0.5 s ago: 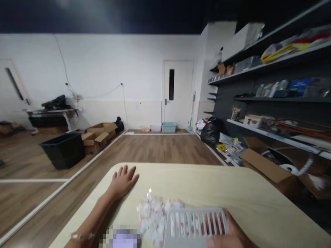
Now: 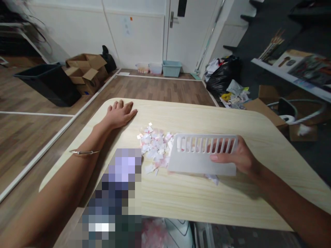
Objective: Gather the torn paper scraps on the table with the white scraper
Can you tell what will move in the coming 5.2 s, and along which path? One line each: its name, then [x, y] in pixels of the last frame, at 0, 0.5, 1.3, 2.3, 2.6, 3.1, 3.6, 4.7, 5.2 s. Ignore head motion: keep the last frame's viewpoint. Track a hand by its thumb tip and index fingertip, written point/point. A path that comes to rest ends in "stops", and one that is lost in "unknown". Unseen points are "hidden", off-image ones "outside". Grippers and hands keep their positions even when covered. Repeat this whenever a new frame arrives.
white slotted plastic scraper: [203, 154] [205, 159] [208, 154] [200, 158] [201, 162] [199, 166] [197, 183] [205, 162] [205, 163]
right hand: [204, 159]/[208, 154] [207, 163]/[209, 158] [208, 155]/[210, 152] [202, 162]/[204, 157] [203, 167]/[204, 161] [202, 170]/[203, 164] [204, 185]/[204, 181] [205, 165]/[209, 160] [205, 164]/[208, 159]

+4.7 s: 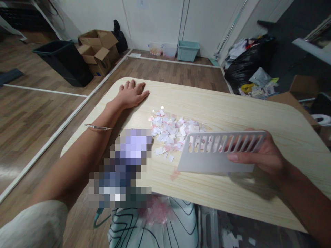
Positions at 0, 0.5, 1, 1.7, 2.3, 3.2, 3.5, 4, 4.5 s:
white slotted plastic scraper: [221, 152] [221, 153] [214, 163] [215, 158] [216, 154] [215, 160] [213, 162] hidden hidden
right hand: [220, 155]/[226, 150] [221, 154]/[225, 149] [217, 167]/[214, 163] unknown

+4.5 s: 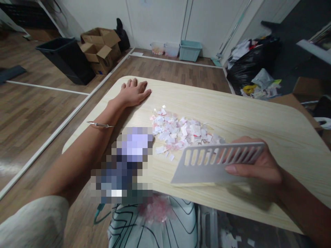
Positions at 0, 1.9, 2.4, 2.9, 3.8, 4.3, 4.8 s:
white slotted plastic scraper: hidden hidden [259, 171] [269, 172] [268, 154] [266, 160] hidden

